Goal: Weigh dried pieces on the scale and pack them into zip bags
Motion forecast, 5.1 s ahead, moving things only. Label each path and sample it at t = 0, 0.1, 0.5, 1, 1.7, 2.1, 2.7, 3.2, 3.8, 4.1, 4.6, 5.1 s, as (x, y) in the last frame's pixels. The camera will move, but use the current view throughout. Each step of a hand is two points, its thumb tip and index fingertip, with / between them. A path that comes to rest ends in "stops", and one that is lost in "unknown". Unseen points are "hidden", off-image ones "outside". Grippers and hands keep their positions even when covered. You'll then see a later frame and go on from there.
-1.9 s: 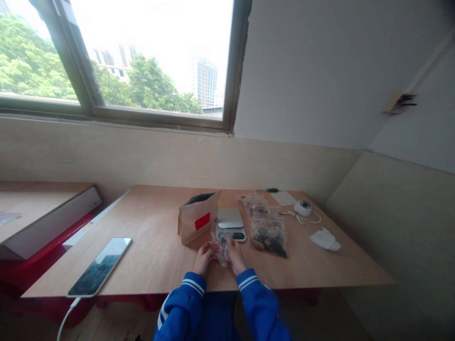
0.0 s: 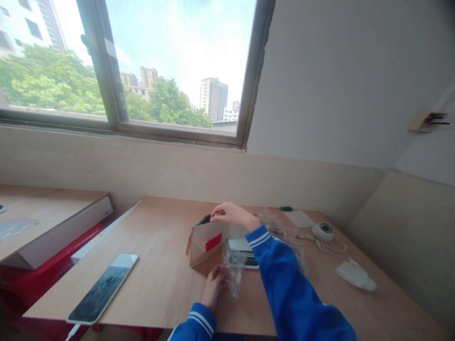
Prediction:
clear zip bag: (232, 271) (233, 271) (233, 272) (231, 271) (232, 272) (239, 280) (239, 292) (201, 299) (170, 272) (171, 265) stops
clear zip bag: (296, 260) (296, 260) (296, 260) (296, 260) (296, 260) (296, 260) (296, 260) (296, 260) (289, 271) (273, 292) (221, 286) (231, 297)
left hand: (228, 269)/(227, 271) (228, 269)/(227, 271) (228, 268)/(227, 270) (228, 268)/(227, 270) (227, 268)/(226, 270) (231, 278)/(230, 274) (226, 299)/(223, 292) (186, 290)/(185, 289) (167, 265)/(160, 255) (179, 268)/(180, 258) (228, 282)/(229, 294) (234, 296)/(235, 318)
right hand: (211, 220)/(212, 220) (210, 218)/(212, 217) (205, 202)/(206, 210) (205, 200)/(206, 213) (244, 222)/(235, 223) (249, 269)/(249, 269) (249, 272)/(249, 274) (262, 265)/(258, 265) (292, 261)/(292, 264) (277, 279)/(274, 281) (227, 281)/(227, 287) (249, 266)/(249, 272)

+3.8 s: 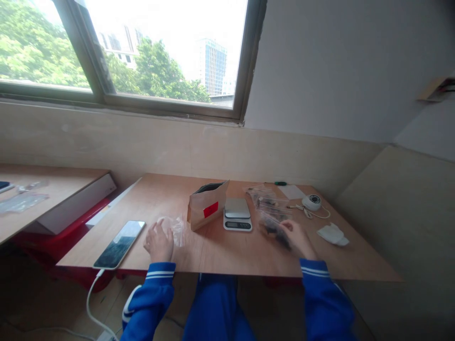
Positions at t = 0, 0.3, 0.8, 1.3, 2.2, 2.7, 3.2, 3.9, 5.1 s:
clear zip bag: (274, 230) (258, 243) (214, 238) (222, 245) (215, 230) (215, 232) (215, 231) (216, 229) (217, 225)
dark dried pieces: hidden hidden hidden hidden hidden hidden (228, 229) (231, 215) hidden
left hand: (170, 229)/(163, 221) (181, 231)/(182, 224) (222, 238)/(223, 247) (226, 247)/(227, 262) (224, 238)/(221, 228) stops
right hand: (279, 224)/(279, 226) (263, 235)/(261, 238) (221, 238)/(221, 243) (240, 226)/(240, 231) (227, 226)/(224, 226) (222, 237)/(219, 228) (224, 239)/(222, 230) (230, 214)/(232, 206) (229, 201)/(221, 203)

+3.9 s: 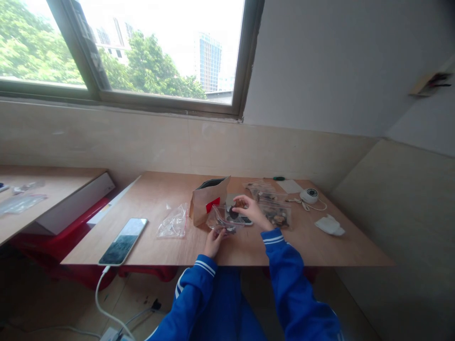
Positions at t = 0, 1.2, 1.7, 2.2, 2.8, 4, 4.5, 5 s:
clear zip bag: (220, 223) (220, 220) (220, 224) (219, 226) (218, 224) (224, 223) (230, 230) (235, 231)
left hand: (225, 230)/(226, 228) (225, 230)/(224, 226) (225, 233)/(218, 221) (216, 224)/(210, 218) (213, 223)/(211, 219) (227, 233)/(224, 229) stops
right hand: (232, 209)/(234, 201) (231, 196)/(224, 198) (226, 236)/(217, 221) unknown

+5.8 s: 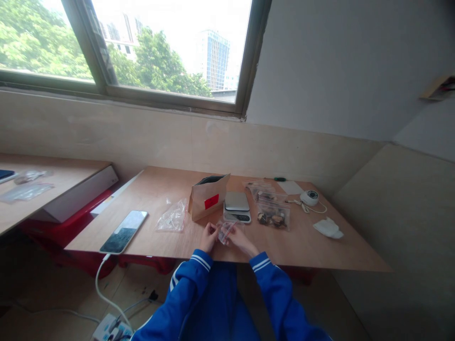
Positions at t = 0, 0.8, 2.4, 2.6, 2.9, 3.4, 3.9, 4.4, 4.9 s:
clear zip bag: (227, 231) (227, 231) (227, 227) (230, 222) (229, 226) (211, 233) (170, 210) (176, 211) (173, 214)
clear zip bag: (274, 216) (274, 216) (274, 216) (274, 216) (274, 216) (274, 216) (269, 215) (278, 229) (261, 235)
left hand: (220, 226)/(215, 231) (219, 226)/(214, 227) (217, 227)/(212, 223) (219, 228)/(216, 224) (216, 225)/(217, 224) (202, 218)/(203, 223) (163, 203)/(155, 202) (186, 216)/(182, 207) (220, 226)/(224, 232)
right hand: (221, 229)/(219, 228) (230, 228)/(231, 223) (237, 200)/(239, 194) (230, 228)/(235, 223) (235, 229)/(237, 229) (226, 241)/(224, 243) (274, 208)/(271, 205) (286, 225)/(286, 226) (262, 228)/(259, 230)

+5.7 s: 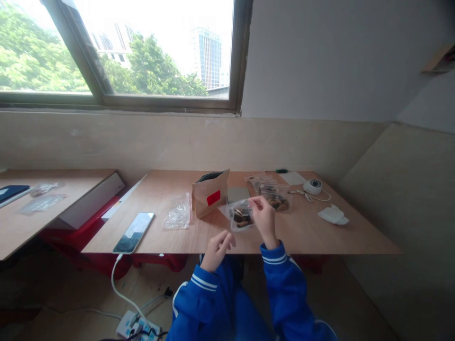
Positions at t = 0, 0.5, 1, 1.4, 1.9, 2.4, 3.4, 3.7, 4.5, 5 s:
clear zip bag: (238, 214) (224, 211) (219, 216) (219, 215) (221, 213) (219, 211) (220, 212) (220, 212) (225, 212) (227, 216)
dark dried pieces: hidden hidden hidden (230, 211) (233, 193) (210, 174) hidden hidden hidden hidden
left hand: (229, 234)/(232, 244) (229, 219)/(227, 210) (226, 221)/(225, 218) (227, 221)/(226, 218) (226, 219)/(226, 214) (226, 219)/(225, 216) (226, 220)/(226, 213) (226, 220)/(227, 216) (228, 222)/(226, 217) (227, 222)/(224, 218)
right hand: (250, 201)/(248, 204) (233, 201)/(229, 198) unknown

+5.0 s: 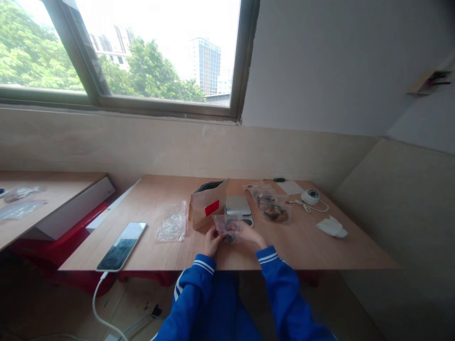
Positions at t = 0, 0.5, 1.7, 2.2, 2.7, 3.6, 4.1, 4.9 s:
right hand: (228, 232)/(227, 229) (235, 224)/(234, 224) (217, 179)/(209, 182) (219, 183)/(211, 185) (243, 212)/(241, 215) (240, 184)/(240, 185) (237, 197)/(233, 194) (242, 226)/(245, 228)

